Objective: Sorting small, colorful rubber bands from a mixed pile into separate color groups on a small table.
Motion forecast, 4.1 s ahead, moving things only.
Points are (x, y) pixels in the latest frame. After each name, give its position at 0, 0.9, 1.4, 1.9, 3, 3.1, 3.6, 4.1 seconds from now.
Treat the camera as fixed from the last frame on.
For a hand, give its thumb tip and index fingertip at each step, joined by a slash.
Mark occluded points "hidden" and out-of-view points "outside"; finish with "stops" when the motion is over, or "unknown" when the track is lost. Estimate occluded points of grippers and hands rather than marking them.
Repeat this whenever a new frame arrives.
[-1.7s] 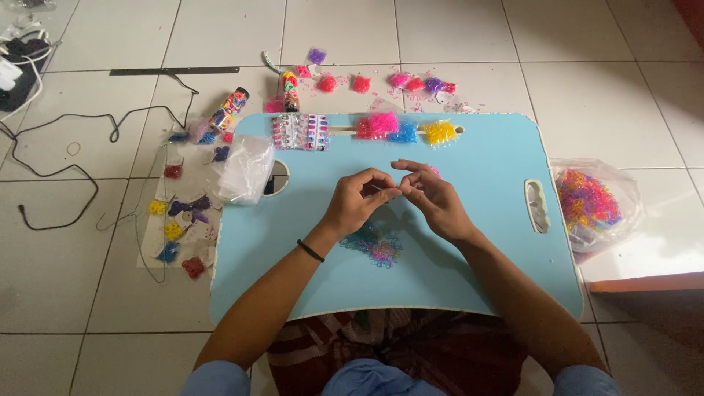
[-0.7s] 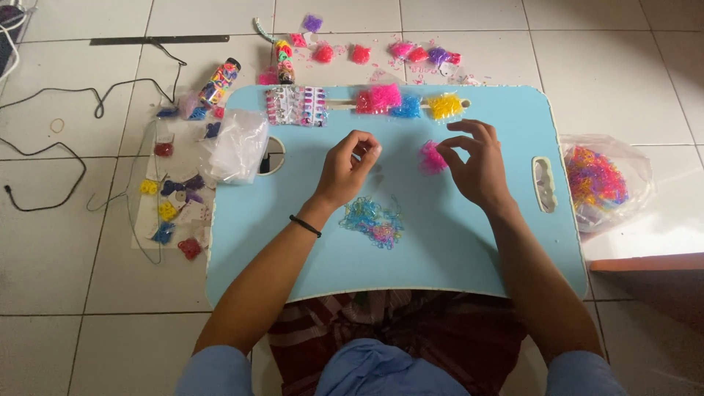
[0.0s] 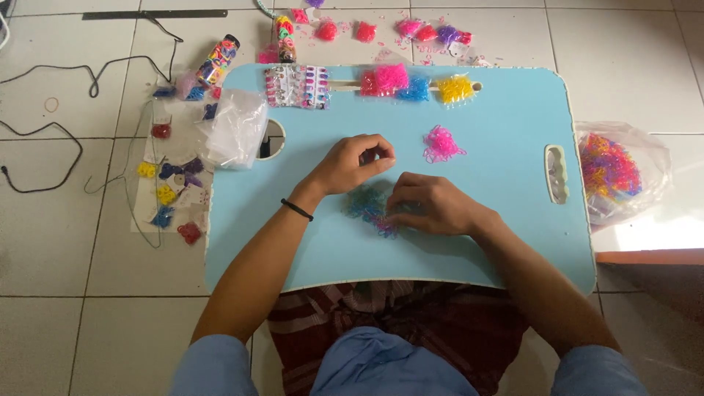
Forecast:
left hand: (392, 160)/(389, 160) (396, 182)/(392, 177) (392, 175)/(390, 175) (393, 179)/(392, 178) (391, 174)/(394, 167) (392, 174)/(395, 166) (392, 166)/(394, 163) (392, 161)/(397, 160)
right hand: (392, 217)/(392, 211) (407, 184)/(404, 179) (404, 195)/(403, 185) (405, 184)/(401, 181) (407, 173)/(406, 165) (409, 172)/(407, 165) (409, 180)/(410, 176) (409, 170)/(407, 163)

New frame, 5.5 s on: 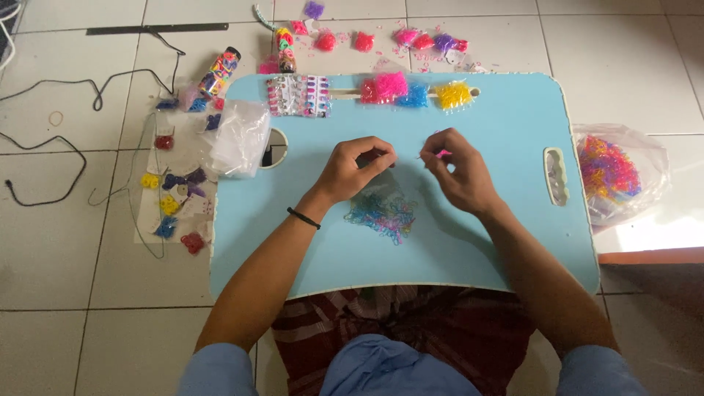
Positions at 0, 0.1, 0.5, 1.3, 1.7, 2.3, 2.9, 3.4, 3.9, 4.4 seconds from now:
pile of mixed blue, green and pink rubber bands: (381, 216) (381, 216) (381, 216) (381, 216) (381, 216) (381, 216) (381, 216) (381, 216) (381, 216) (396, 212)
small pink rubber band: (421, 156) (443, 143) (449, 137) hidden hidden hidden hidden hidden hidden hidden
left hand: (393, 157)/(396, 158) (391, 152)/(394, 153) (386, 148)/(390, 153) (382, 219)/(385, 216) (373, 213)/(382, 204) (381, 218)/(377, 218) (384, 217)/(382, 214) (396, 209)/(393, 201) (390, 216)/(386, 216) (395, 214)/(390, 218)
right hand: (424, 154)/(425, 152) (443, 143)/(446, 140) (451, 133)/(456, 134) (424, 181)/(427, 182) (399, 224)/(402, 216) (405, 208)/(402, 205) (408, 209)/(400, 203) (408, 206)/(401, 203) (456, 140)/(457, 138) (458, 137)/(461, 135)

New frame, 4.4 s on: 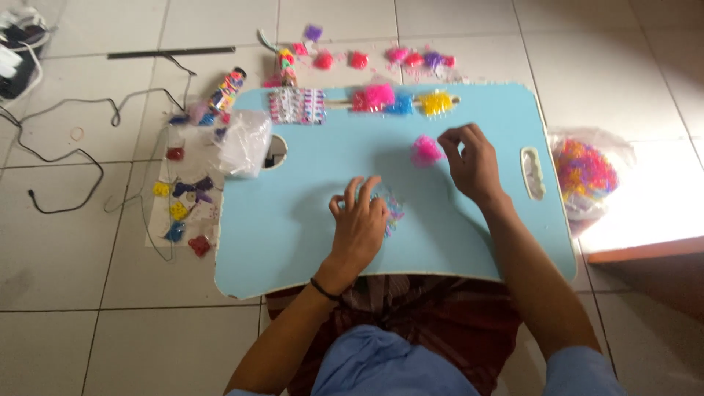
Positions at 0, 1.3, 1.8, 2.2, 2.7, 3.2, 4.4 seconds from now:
left hand: (385, 211)/(379, 214) (388, 167)/(388, 155) (381, 147)/(383, 142) (385, 149)/(384, 144) (399, 162)/(397, 147) (385, 155)/(385, 143) (374, 190)/(360, 196)
right hand: (440, 138)/(443, 137) (447, 138)/(446, 135) (436, 143)/(436, 137) (424, 144)/(426, 132) (403, 161)/(403, 154) (441, 136)/(438, 133) (410, 167)/(410, 164)

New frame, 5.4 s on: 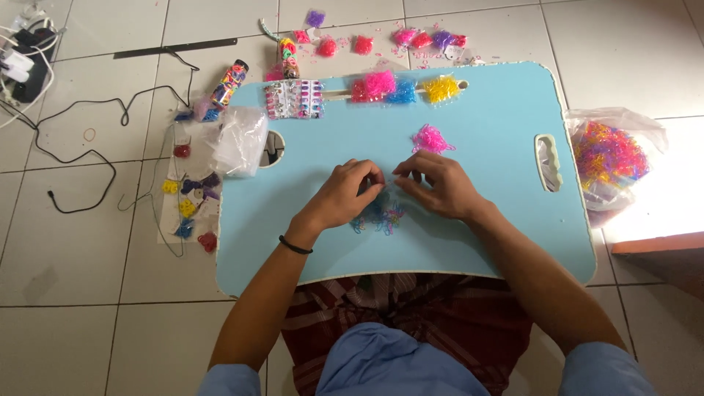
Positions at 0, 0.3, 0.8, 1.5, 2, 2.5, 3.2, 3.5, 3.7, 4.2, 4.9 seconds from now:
small pink rubber band: hidden (389, 185) (386, 184) (393, 192) (393, 188) (391, 187) (405, 167) (434, 139) (444, 132) hidden hidden
left hand: (379, 189)/(380, 187) (381, 187)/(382, 186) (379, 185)/(380, 183) (381, 199)/(383, 193) (385, 188)/(385, 193) (385, 185)/(386, 189) (397, 169)/(399, 171) (373, 183)/(375, 178) (364, 187)/(362, 188) (367, 199)/(373, 191) (368, 224)/(353, 215)
right hand: (401, 182)/(398, 176) (400, 186)/(395, 180) (396, 189)/(394, 183) (401, 194)/(398, 193) (400, 192)/(397, 187) (399, 187)/(395, 182) (412, 165)/(409, 165) (437, 140)/(435, 140) (448, 134)/(446, 133) (447, 130)/(448, 129) (442, 128)/(441, 128)

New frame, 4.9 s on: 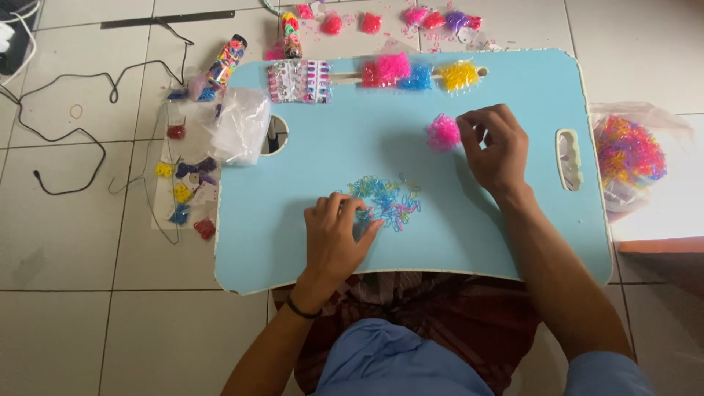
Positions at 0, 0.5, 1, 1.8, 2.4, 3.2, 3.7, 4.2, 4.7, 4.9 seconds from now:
small pink rubber band: hidden hidden hidden hidden hidden hidden (372, 211) (411, 152) (434, 141) (452, 127)
left hand: (381, 222)/(364, 212) (372, 213)/(369, 215) (366, 214)/(365, 214) (367, 226)/(362, 219) (365, 224)/(358, 198) (356, 218)/(360, 218) (369, 207)/(369, 207) (406, 157)/(405, 158) (398, 132)/(406, 132) (375, 168)/(375, 171)
right hand: (464, 120)/(463, 120) (446, 140)/(443, 135) (410, 184)/(403, 169) (386, 220)/(387, 217) (382, 211)/(379, 206) (374, 222)/(370, 220) (375, 216)/(372, 208) (420, 156)/(416, 155) (452, 137)/(442, 137) (463, 132)/(456, 131)

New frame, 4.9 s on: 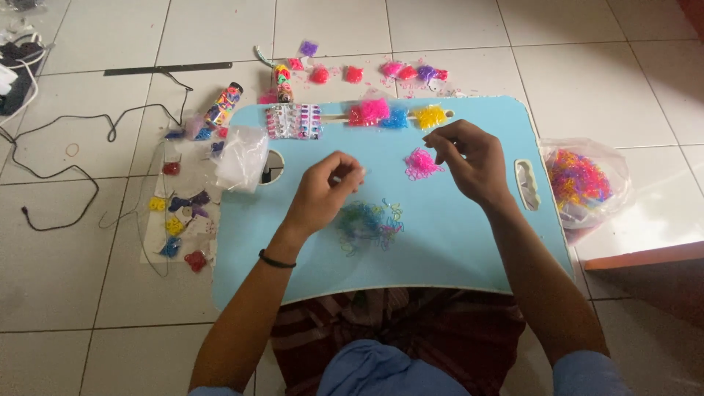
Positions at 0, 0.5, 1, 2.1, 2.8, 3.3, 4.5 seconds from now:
pile of mixed blue, green and pink rubber bands: (370, 224) (370, 224) (370, 224) (370, 224) (375, 222) (389, 219) (372, 220)
left hand: (360, 173)/(361, 177) (341, 213)/(337, 211) (352, 235)/(346, 229) (346, 226)/(347, 220) (380, 236)/(370, 189) (390, 227)/(391, 216) (383, 186)/(382, 175)
right hand: (434, 143)/(428, 144) (374, 207)/(373, 201) (376, 227)/(373, 220) (372, 212)/(370, 211) (453, 132)/(451, 132) (442, 141)/(442, 140) (391, 189)/(387, 177)

